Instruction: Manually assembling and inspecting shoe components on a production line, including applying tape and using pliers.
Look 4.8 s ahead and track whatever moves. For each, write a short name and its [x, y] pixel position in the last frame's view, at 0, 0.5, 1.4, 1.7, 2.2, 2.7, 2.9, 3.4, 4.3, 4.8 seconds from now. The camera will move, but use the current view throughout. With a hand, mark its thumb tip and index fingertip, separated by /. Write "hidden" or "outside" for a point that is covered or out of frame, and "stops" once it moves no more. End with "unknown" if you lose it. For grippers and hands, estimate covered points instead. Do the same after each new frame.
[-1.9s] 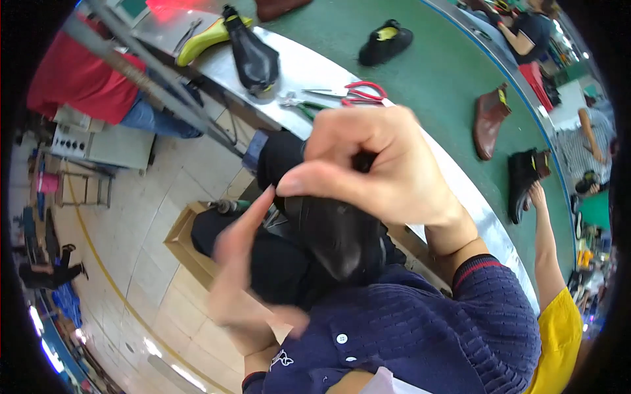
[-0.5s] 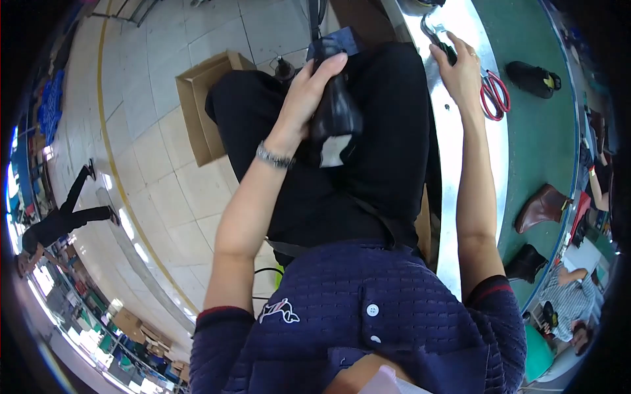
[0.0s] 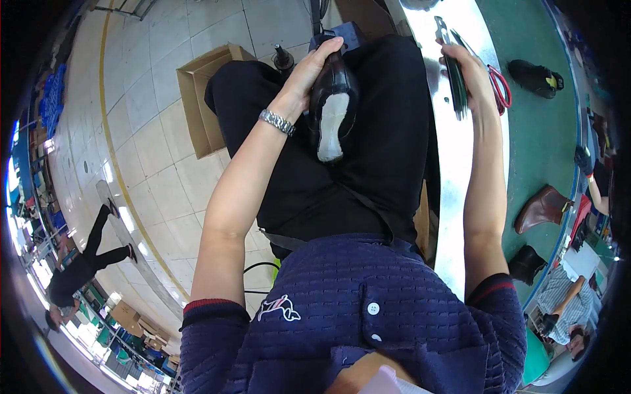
black leather ankle boot: [333, 106] [335, 141] [325, 151] [332, 156] [330, 159] [332, 142] [332, 144] [347, 167] [333, 180] [332, 166]
green-handled pliers: [452, 67] [389, 193] [376, 179] [384, 194] [388, 199] [393, 140] [453, 121] [460, 130] stops
left hand: [342, 41]/[343, 54] [340, 101]/[337, 102] [326, 110]/[329, 118] [327, 113]/[330, 122] [322, 117]/[329, 127] [320, 98]/[329, 109] [318, 101]/[327, 96] [350, 171]/[333, 111] [322, 173]/[328, 119] [344, 193]/[317, 126]
right hand: [446, 49]/[441, 46] [374, 174]/[378, 209] [356, 194]/[392, 198] [355, 172]/[393, 216] [349, 184]/[396, 222] [375, 148]/[403, 154] [451, 122]/[454, 108] [348, 158]/[351, 123] [327, 156]/[323, 129] [320, 150]/[319, 138]

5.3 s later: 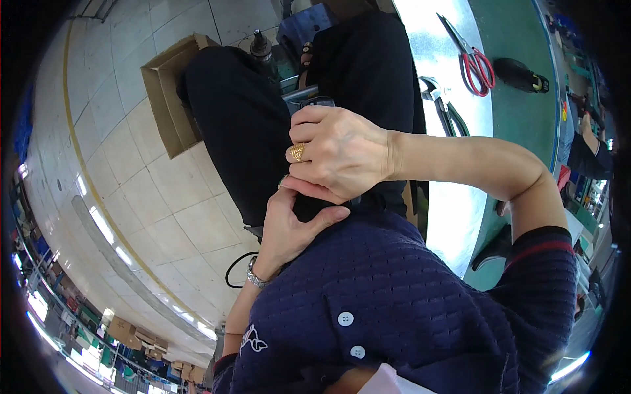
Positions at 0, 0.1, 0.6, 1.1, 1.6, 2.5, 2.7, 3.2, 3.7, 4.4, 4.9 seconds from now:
black leather ankle boot: [315, 197] [316, 197] [337, 191] [332, 170] [326, 167] [326, 137] [330, 149] [342, 143] [344, 158] [341, 171] [154, 139]
left hand: [346, 212]/[318, 191] [346, 213]/[318, 191] [355, 191]/[313, 151] [332, 152]/[303, 95] [323, 129]/[320, 117] [302, 135]/[295, 104] [342, 191]/[309, 134] [355, 192]/[318, 142] [340, 185]/[317, 130] [326, 151]/[333, 138] [175, 273]/[112, 189]
right hand: [296, 183]/[313, 169] [294, 184]/[312, 170] [274, 153]/[291, 144] [347, 167]/[330, 101] [331, 181]/[324, 112] [297, 159]/[305, 52] [308, 140]/[295, 112] [315, 133]/[304, 112] [341, 96]/[323, 58] [325, 142]/[302, 78] [282, 140]/[273, 49]

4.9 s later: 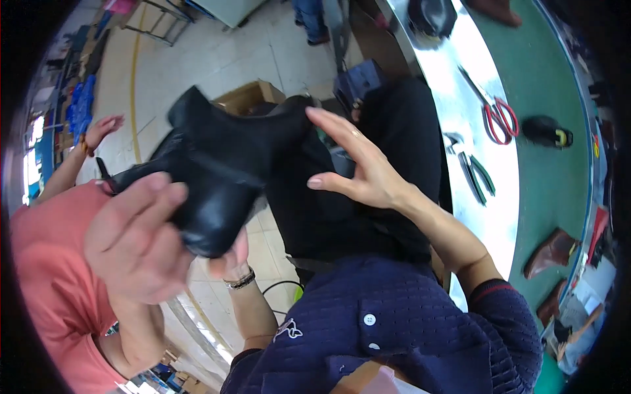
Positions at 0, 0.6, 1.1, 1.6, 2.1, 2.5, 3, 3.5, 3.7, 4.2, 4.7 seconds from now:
black leather ankle boot: [222, 167] [97, 226] stops
black leather ankle boot: [547, 132] [547, 132] [547, 132] [547, 132] [547, 132] [547, 132] [547, 132] [560, 149] [554, 153] [509, 202] [341, 132]
left hand: [216, 264]/[183, 194] [361, 183]/[365, 152] [371, 164]/[373, 159] [372, 164]/[375, 158] [335, 165]/[349, 159] [142, 164]/[138, 162] [170, 136]/[174, 126] [328, 140]/[337, 129] [359, 151]/[367, 138] [426, 214]/[462, 141] [353, 191]/[319, 120]
right hand: [316, 185]/[313, 115] [397, 144]/[391, 132] [434, 136]/[427, 129] [457, 121]/[450, 115] [460, 109]/[454, 103] [413, 111]/[405, 108] [406, 124]/[401, 116] [554, 152]/[569, 158] [553, 156]/[557, 164] [588, 195]/[582, 181] [362, 172]/[364, 101]

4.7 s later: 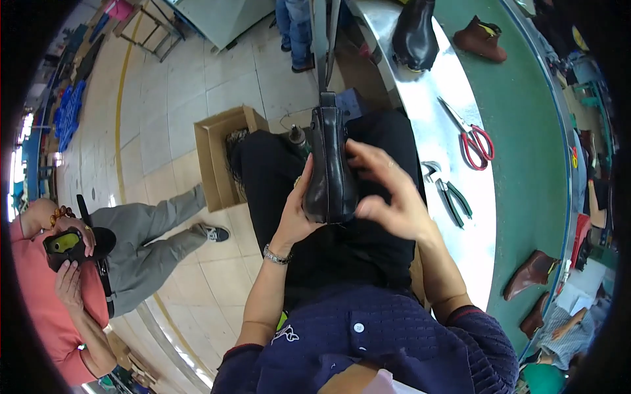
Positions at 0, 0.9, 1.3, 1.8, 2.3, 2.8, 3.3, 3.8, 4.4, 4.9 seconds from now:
black leather ankle boot: [329, 165] [340, 188] [361, 214] [345, 215] [341, 224] [330, 229] [329, 212] [338, 224] [348, 227] [355, 179]
left hand: [341, 220]/[309, 154] [344, 237]/[333, 187] [353, 259]/[353, 226] [349, 254]/[334, 228] [352, 219]/[346, 185] [347, 220]/[332, 212] [313, 175]/[326, 188] [296, 198]/[317, 153] [302, 186]/[339, 157] [353, 236]/[329, 154]
right hand: [355, 208]/[356, 142] [366, 227]/[353, 168] [373, 233]/[355, 216] [355, 238]/[335, 216] [351, 254]/[348, 189] [339, 260]/[340, 199] [342, 277]/[344, 202] [356, 270]/[350, 245] [366, 267]/[365, 248] [366, 223]/[375, 183]

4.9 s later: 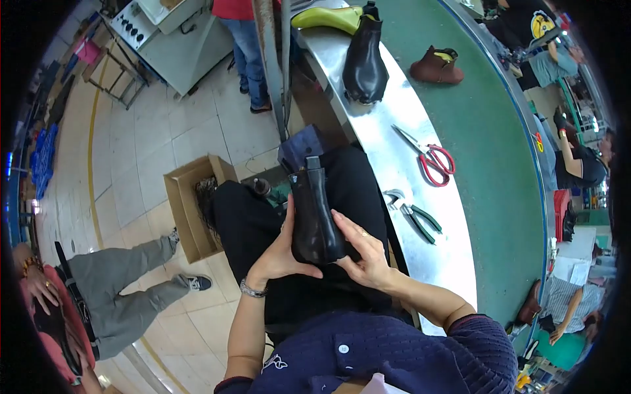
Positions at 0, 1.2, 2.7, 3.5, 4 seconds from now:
black leather ankle boot: [314, 217] [306, 156] [367, 258] [320, 227] [317, 246]
left hand: [323, 272]/[289, 195] [321, 203]/[278, 125] [378, 263]/[354, 236] [308, 222]/[320, 202] [304, 202]/[352, 203]
right hand: [334, 258]/[335, 218] [325, 216]/[332, 162] [386, 272]/[399, 267] [341, 306]/[340, 212] [385, 259]/[357, 206]

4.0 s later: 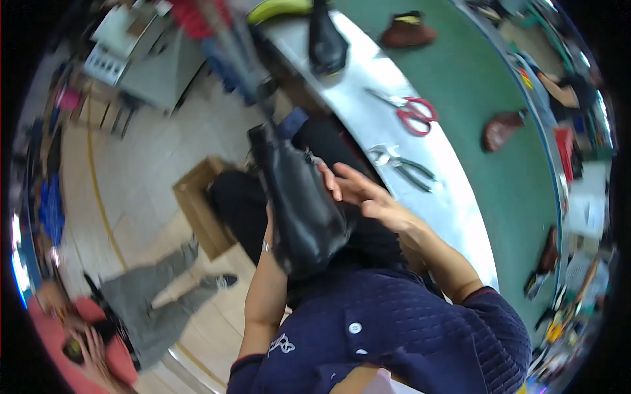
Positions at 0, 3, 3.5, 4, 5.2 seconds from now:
black leather ankle boot: [301, 209] [483, 205] [394, 48] [335, 39] [335, 39]
brown leather ankle boot: [407, 32] [407, 32] [407, 32] [407, 32] [327, 166]
right hand: [365, 208]/[338, 168] [463, 205]/[482, 196] [377, 78]/[359, 48] [344, 46]/[340, 18] [311, 84]/[332, 105]

